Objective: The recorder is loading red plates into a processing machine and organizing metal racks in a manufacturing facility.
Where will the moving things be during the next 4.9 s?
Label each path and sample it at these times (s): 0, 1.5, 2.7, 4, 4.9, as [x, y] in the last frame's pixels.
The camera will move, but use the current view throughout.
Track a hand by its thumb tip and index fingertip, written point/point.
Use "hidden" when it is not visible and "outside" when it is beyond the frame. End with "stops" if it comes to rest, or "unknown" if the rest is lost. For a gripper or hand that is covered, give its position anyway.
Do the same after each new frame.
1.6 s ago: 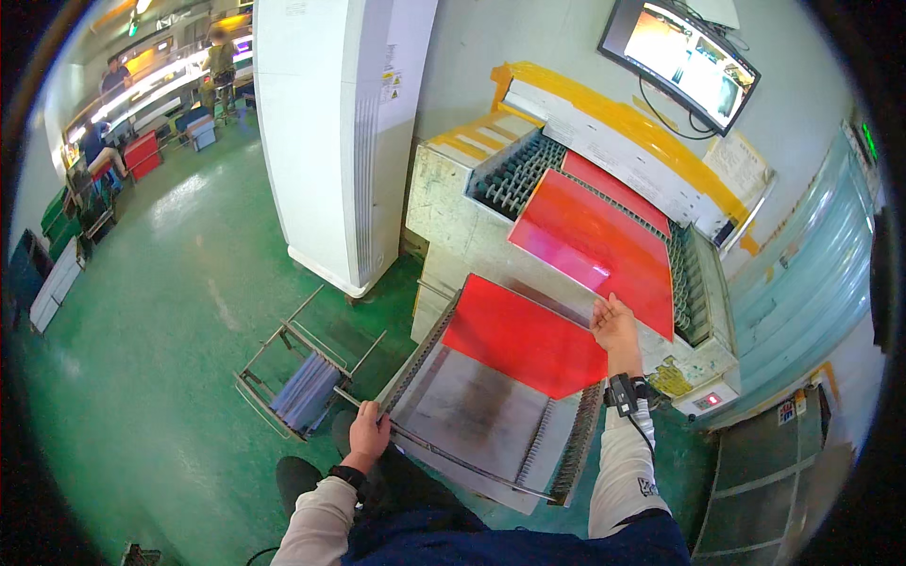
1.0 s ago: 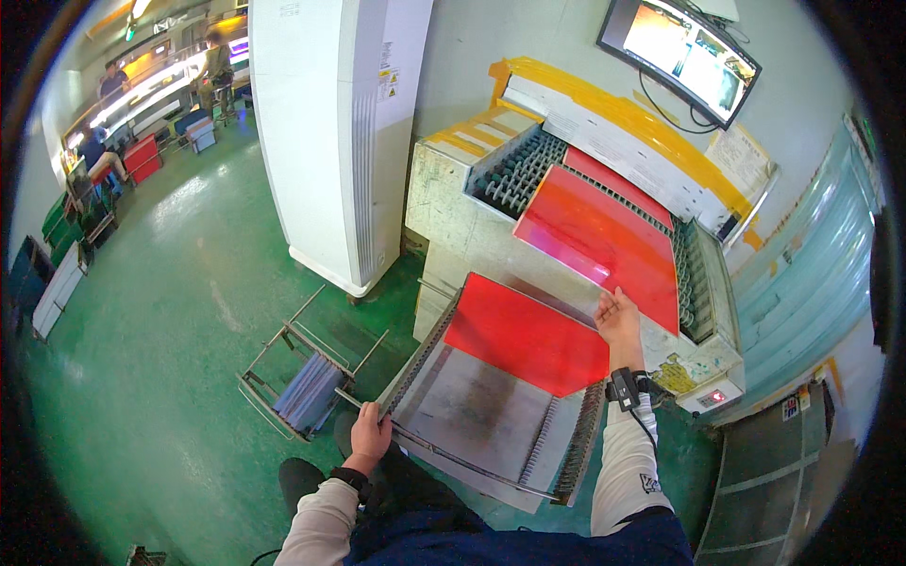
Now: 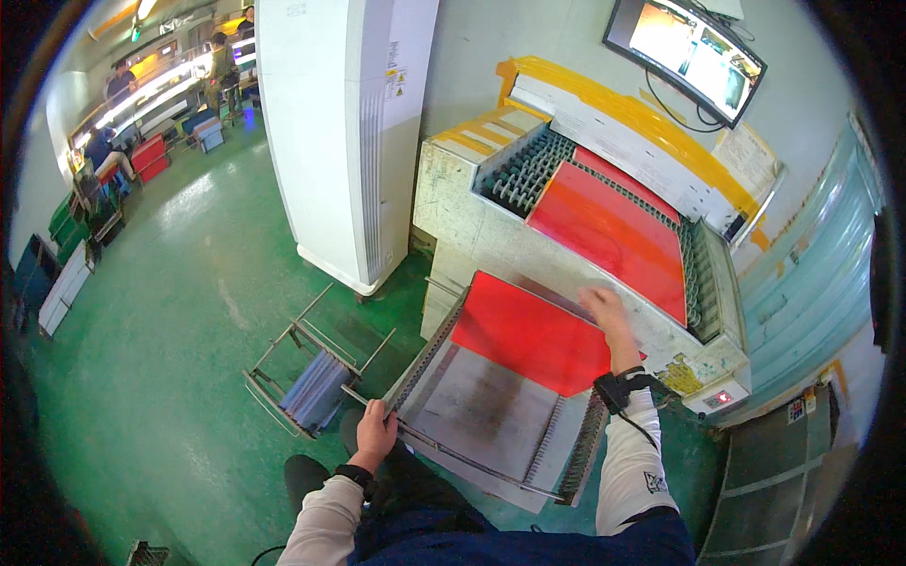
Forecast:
right hand: [582, 293]/[581, 299] [557, 322]/[566, 316] stops

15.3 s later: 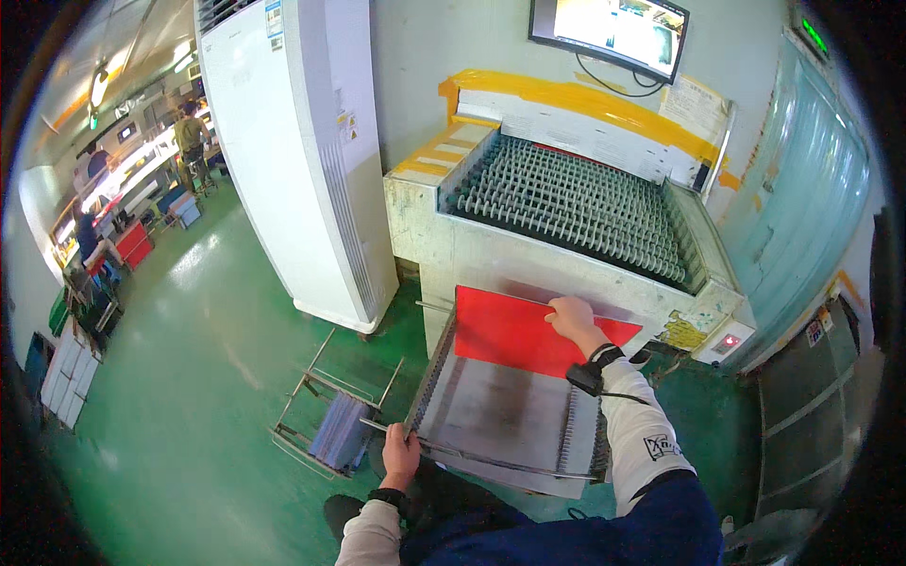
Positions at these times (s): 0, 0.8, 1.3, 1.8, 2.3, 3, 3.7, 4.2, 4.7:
red rectangular plate: [532, 334] [601, 173] [597, 188] [581, 171] stops
slotted metal rack: [515, 399] [515, 399] [515, 399] [515, 399] [509, 404] [500, 406] stops
left hand: [413, 433]/[404, 428] [411, 437]/[401, 431] [409, 441]/[399, 437] [409, 442]/[400, 438] [409, 440]/[400, 436] [413, 446]/[403, 436] [461, 451]/[448, 460] [464, 450]/[453, 460] [464, 456]/[457, 468]
right hand: [547, 316]/[553, 311] [652, 221]/[649, 213] [601, 217]/[596, 220] [586, 208]/[577, 211] [564, 266]/[556, 272] [497, 319]/[504, 320] [490, 327]/[496, 330] [494, 328]/[496, 326] [493, 321]/[501, 322]

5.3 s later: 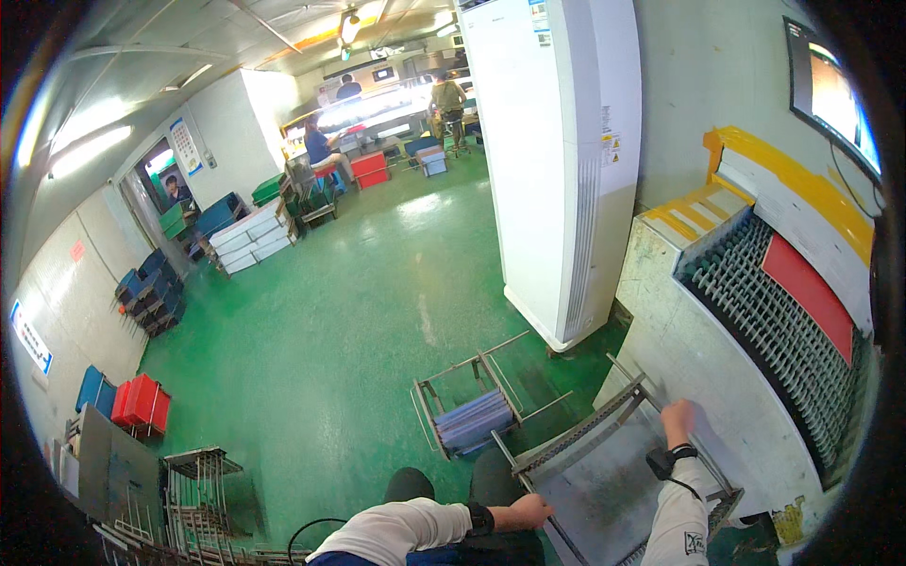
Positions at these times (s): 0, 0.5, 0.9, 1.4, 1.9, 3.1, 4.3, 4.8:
left hand: [553, 509]/[540, 521] [554, 512]/[540, 521] [550, 504]/[541, 512] [551, 463]/[551, 446] [541, 466]/[555, 444] [545, 472]/[554, 446] [557, 463]/[562, 439] [547, 464]/[559, 447]
right hand: [670, 408]/[675, 408] [675, 413]/[678, 407] [607, 455]/[613, 456] [543, 518]/[559, 519] [553, 521]/[568, 523] [557, 519]/[561, 512] [686, 550]/[696, 544] [664, 563]/[678, 548]

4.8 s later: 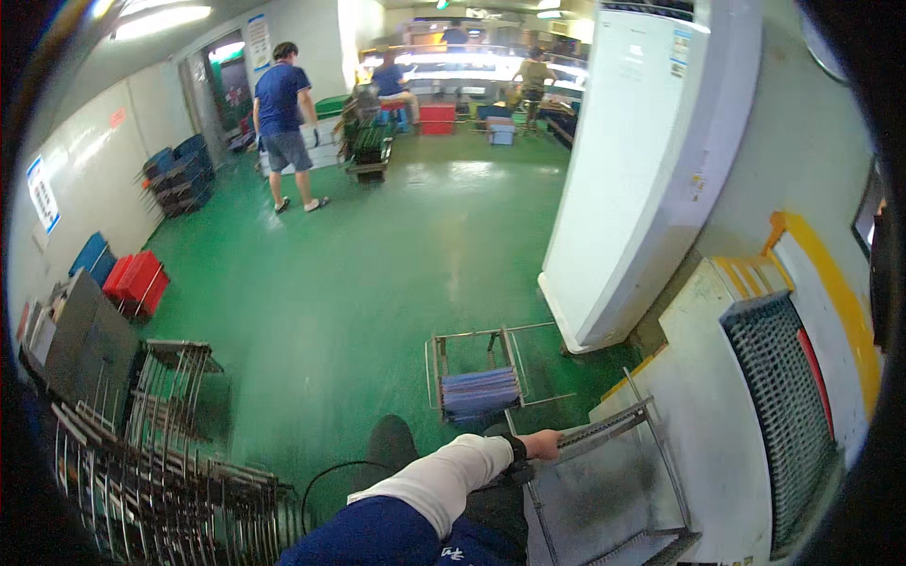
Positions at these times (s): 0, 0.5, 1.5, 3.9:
slotted metal rack: [609, 498] [611, 458] [421, 359] [161, 347]
left hand: [552, 453]/[563, 441] [536, 440]/[553, 415] [344, 410]/[338, 392] [151, 362]/[149, 367]
right hand: outside [632, 559]/[646, 544] [502, 367]/[515, 352] [165, 315]/[166, 315]

